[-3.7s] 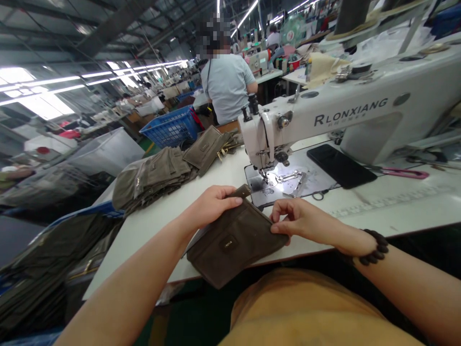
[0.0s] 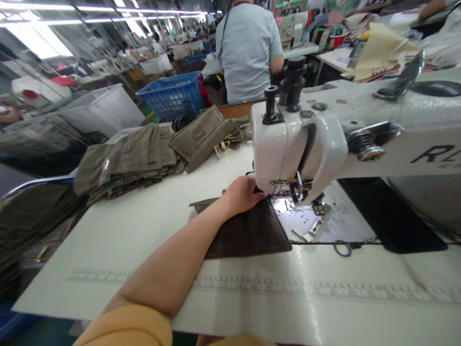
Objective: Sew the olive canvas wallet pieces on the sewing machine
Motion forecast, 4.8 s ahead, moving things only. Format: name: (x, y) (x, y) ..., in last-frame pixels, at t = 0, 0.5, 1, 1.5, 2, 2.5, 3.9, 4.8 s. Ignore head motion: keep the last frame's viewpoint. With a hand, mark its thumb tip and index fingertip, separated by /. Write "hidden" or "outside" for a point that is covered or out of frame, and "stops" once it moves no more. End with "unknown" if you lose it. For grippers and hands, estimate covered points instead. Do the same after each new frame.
olive canvas zippered wallet: (245, 227) (241, 229) (246, 229) (243, 230) (242, 230) (234, 233) (243, 226) (240, 226)
left hand: (262, 195)/(265, 192) (264, 194)/(268, 190) (265, 195)/(272, 188) (264, 193)/(270, 191) (264, 191)/(275, 189) (257, 193)/(254, 198) (266, 191)/(274, 184) (264, 190)/(272, 190)

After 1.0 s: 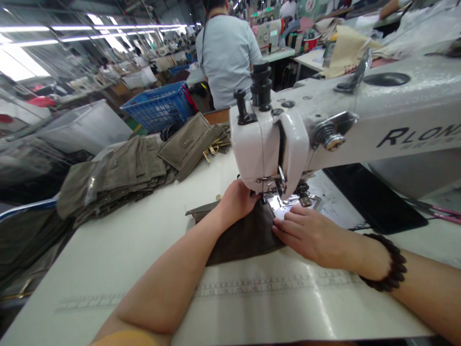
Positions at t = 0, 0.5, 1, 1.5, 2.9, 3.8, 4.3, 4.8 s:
olive canvas zippered wallet: (242, 231) (239, 232) (239, 232) (231, 236) (239, 228) (236, 228) stops
left hand: (258, 194)/(264, 187) (256, 192)/(262, 190) (256, 191)/(267, 187) (250, 193)/(248, 199) (258, 190)/(266, 182) (257, 190)/(265, 188) (257, 190)/(264, 186) (258, 192)/(263, 190)
right hand: (284, 238)/(275, 233) (283, 241)/(274, 238) (283, 245)/(275, 243) (279, 243)/(266, 236) (282, 242)/(270, 237) (280, 243)/(268, 235) (277, 242)/(265, 234) (277, 243)/(264, 234)

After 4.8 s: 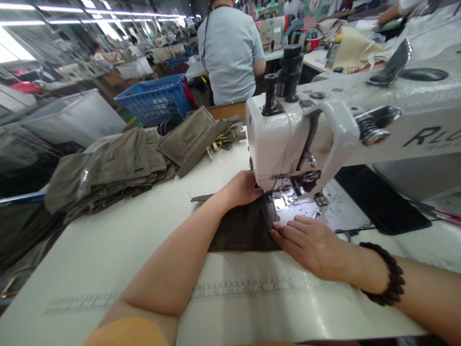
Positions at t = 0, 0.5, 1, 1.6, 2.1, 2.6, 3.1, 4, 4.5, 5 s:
olive canvas zippered wallet: (241, 224) (238, 214) (229, 206) (230, 205) (228, 209) (232, 207) (232, 207) (232, 206) (232, 203) (231, 192)
left hand: (263, 190)/(268, 188) (258, 178)/(260, 180) (272, 239)/(271, 217) (262, 205)/(264, 211) (264, 210)/(271, 214) (274, 229)/(279, 230) (277, 234)/(275, 233) (277, 238)/(276, 234) (269, 231)/(277, 228) (267, 219)/(271, 214)
right hand: (286, 243)/(271, 233) (281, 225)/(268, 219) (304, 216)/(309, 211) (285, 206)/(289, 201) (279, 230)/(284, 235) (285, 243)/(285, 240) (286, 248)/(291, 245) (288, 243)/(287, 240) (287, 243)/(282, 234) (282, 228)/(275, 216)

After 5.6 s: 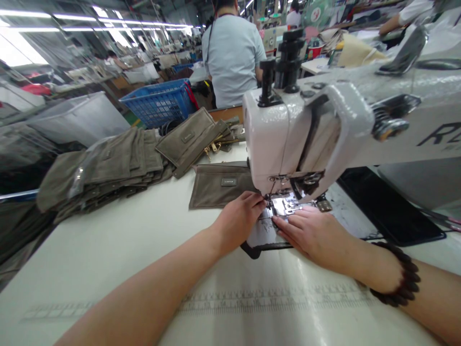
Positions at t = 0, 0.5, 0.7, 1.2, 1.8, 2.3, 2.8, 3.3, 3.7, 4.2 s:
olive canvas zippered wallet: (227, 185) (227, 186) (227, 185) (255, 279) (258, 282) (255, 271) (251, 274) (241, 243) (251, 285) (252, 290)
left hand: (261, 212)/(267, 208) (263, 211)/(267, 208) (262, 208)/(265, 203) (265, 265)/(256, 246) (275, 253)/(276, 235) (293, 335)/(282, 253) (257, 334)/(268, 317) (242, 217)/(241, 228) outside/(290, 327) outside
right hand: (279, 230)/(274, 220) (279, 231)/(274, 221) (279, 230)/(275, 221) (290, 244)/(283, 238) (289, 255)/(280, 245) (313, 284)/(309, 276) outside (283, 254)/(280, 220) outside/(291, 299) outside/(306, 306)

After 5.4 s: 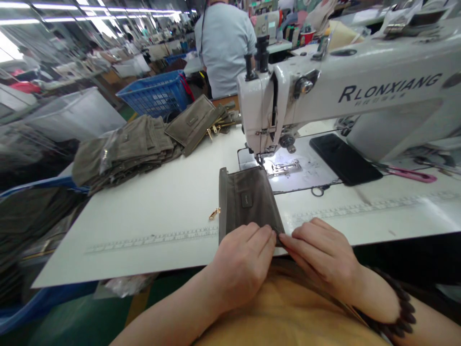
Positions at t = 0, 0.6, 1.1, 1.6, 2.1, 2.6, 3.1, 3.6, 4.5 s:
olive canvas zippered wallet: (248, 206) (246, 195) (244, 180) (239, 163) (237, 154) (235, 150) (235, 150) (224, 179) (233, 191)
left hand: (273, 247)/(277, 237) (270, 228)/(272, 229) (264, 208)/(267, 207) (259, 185)/(261, 187) (254, 176)/(257, 174) (255, 170)/(255, 171) (254, 173)/(256, 173) (259, 198)/(251, 186) (266, 202)/(271, 191)
right hand: (291, 245)/(280, 243) (282, 224)/(279, 237) (278, 206)/(277, 216) (271, 188)/(268, 192) (271, 183)/(264, 179) (271, 182)/(263, 179) (270, 181)/(264, 180) (271, 187)/(266, 183) (287, 196)/(276, 196)

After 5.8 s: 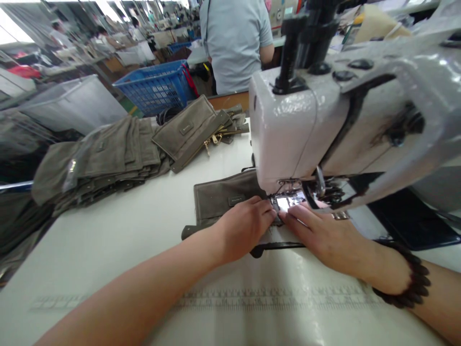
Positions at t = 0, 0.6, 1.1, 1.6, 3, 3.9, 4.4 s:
olive canvas zippered wallet: (230, 204) (230, 194) (230, 200) (230, 201) (230, 203) (231, 196) (232, 194)
left hand: (270, 221)/(275, 220) (264, 214)/(275, 214) (268, 225)/(272, 222) (269, 222)/(272, 216) (271, 223)/(272, 222) (271, 216)/(269, 216) (271, 214)/(269, 215)
right hand: (299, 224)/(285, 217) (296, 214)/(294, 213) (303, 222)/(287, 219) (306, 218)/(286, 211) (302, 222)/(286, 216) (296, 210)/(278, 208) (296, 209)/(280, 207)

